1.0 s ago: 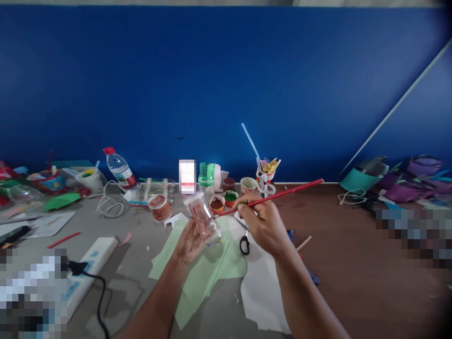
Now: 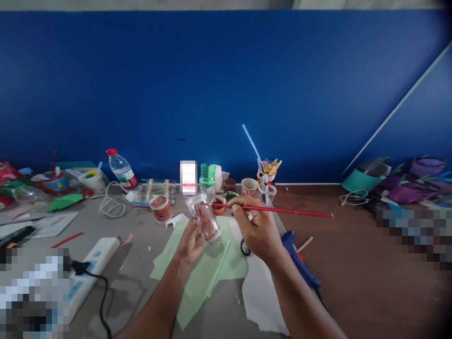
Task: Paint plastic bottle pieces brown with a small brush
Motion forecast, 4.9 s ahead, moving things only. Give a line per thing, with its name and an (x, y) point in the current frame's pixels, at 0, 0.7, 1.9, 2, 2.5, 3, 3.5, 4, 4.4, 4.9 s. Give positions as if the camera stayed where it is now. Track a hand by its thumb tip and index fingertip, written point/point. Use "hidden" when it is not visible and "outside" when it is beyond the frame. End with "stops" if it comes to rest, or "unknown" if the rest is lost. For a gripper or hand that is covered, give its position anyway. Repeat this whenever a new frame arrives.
clear plastic bottle piece: (205, 219) (204, 219) (204, 219) (205, 219) (205, 222) (204, 225) (204, 226) (204, 227) (203, 229) (200, 230)
red paintbrush: (270, 209) (266, 212) (271, 208) (277, 208) (273, 204) (281, 198) (279, 197) (278, 194) (275, 193) (283, 192)
left hand: (198, 219)/(205, 214) (200, 220)/(202, 213) (198, 221)/(203, 216) (198, 221)/(203, 216) (195, 221)/(207, 217) (192, 221)/(207, 217) stops
right hand: (238, 206)/(228, 210) (235, 208)/(225, 212) (239, 205)/(229, 209) (241, 203)/(231, 206) (243, 201)/(232, 205) (249, 197)/(240, 201) (251, 196)/(243, 201) (251, 195)/(244, 200) (253, 194)/(246, 198) (256, 193)/(251, 197)

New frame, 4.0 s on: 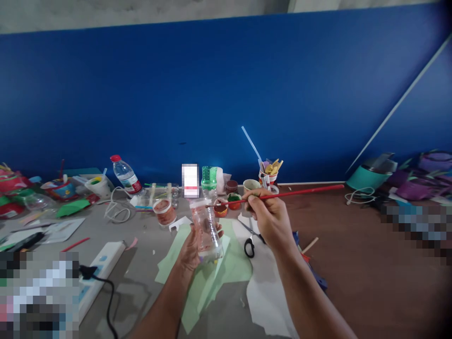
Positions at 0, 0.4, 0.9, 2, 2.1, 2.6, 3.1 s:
clear plastic bottle piece: (206, 230) (206, 231) (203, 232) (205, 229) (204, 228) (202, 222) (202, 221)
red paintbrush: (278, 195) (275, 194) (283, 193) (271, 197) (268, 199) (261, 202) (271, 198)
right hand: (251, 197)/(244, 202) (253, 196)/(246, 200) (256, 194)/(252, 199) (246, 200)/(238, 207) (243, 202)/(235, 207) (237, 209)/(228, 215) (244, 199)/(236, 202)

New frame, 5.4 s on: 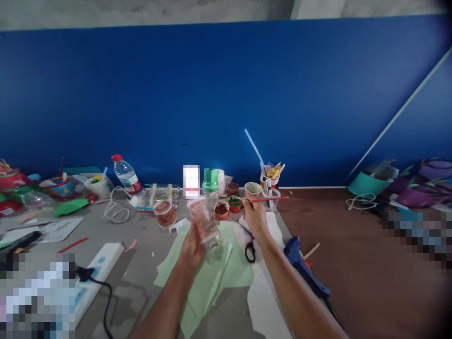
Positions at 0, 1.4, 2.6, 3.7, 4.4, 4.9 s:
red paintbrush: hidden (256, 201) (256, 209) (263, 211) stops

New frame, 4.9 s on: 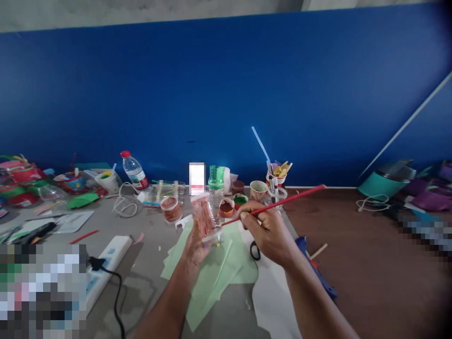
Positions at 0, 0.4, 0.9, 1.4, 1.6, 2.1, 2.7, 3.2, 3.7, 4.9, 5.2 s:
red paintbrush: (268, 207) (271, 208) (285, 208) (280, 208) (286, 206) (279, 208) (295, 203) (295, 221) (249, 226) (225, 239) (225, 234)
left hand: (198, 215)/(211, 215) (198, 215)/(211, 215) (202, 216)/(213, 217) (198, 216)/(212, 213) (198, 215)/(212, 214) (200, 215)/(211, 215) (201, 216)/(213, 213) (203, 219)/(215, 215) (193, 216)/(204, 206) (190, 216)/(200, 204) (187, 218)/(198, 205)
right hand: (242, 214)/(238, 224) (244, 214)/(240, 224) (250, 205)/(241, 206) (248, 207)/(240, 212) (250, 207)/(242, 211) (249, 210)/(241, 216) (256, 204)/(248, 209) (266, 195)/(253, 187) (229, 218)/(227, 205) (214, 248)/(215, 218) (215, 240)/(217, 217)

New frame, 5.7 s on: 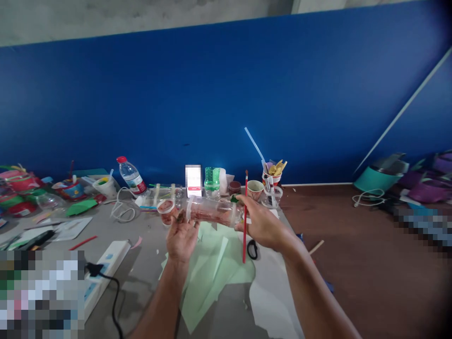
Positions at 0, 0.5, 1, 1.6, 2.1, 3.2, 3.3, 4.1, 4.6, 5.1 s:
clear plastic bottle piece: (214, 212) (220, 218) (220, 216) (219, 211) (214, 208) stops
red paintbrush: (245, 217) (248, 216) (250, 214) (285, 201) (263, 202) (275, 199) (264, 203) (293, 196) (273, 200) (287, 195)
left hand: (174, 213)/(182, 207) (180, 215)/(191, 214) (183, 216)/(210, 217) (186, 221)/(213, 215) (182, 221)/(208, 210) (184, 220)/(209, 206) stops
right hand: (237, 225)/(233, 198) (248, 224)/(237, 198) (246, 220)/(236, 195) (270, 195)/(246, 200) (237, 208)/(233, 215) (244, 207)/(239, 212) (237, 211)/(232, 216) (253, 199)/(247, 201) (247, 201)/(241, 204) (251, 198)/(246, 200)

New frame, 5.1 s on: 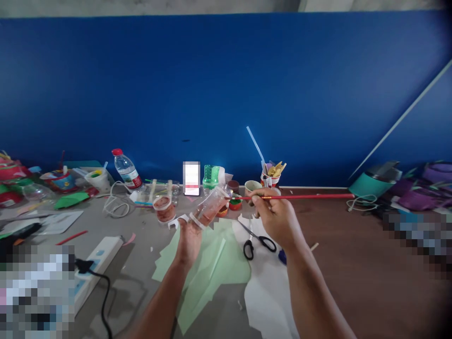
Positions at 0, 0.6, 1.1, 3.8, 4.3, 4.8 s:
red paintbrush: (290, 197) (278, 199) (276, 201) (281, 196) (280, 199) (262, 201)
right hand: (253, 198)/(246, 200) (252, 199)/(244, 201) (245, 202)/(238, 206) (250, 199)/(245, 201) (248, 199)/(242, 200) (239, 204)/(233, 206)

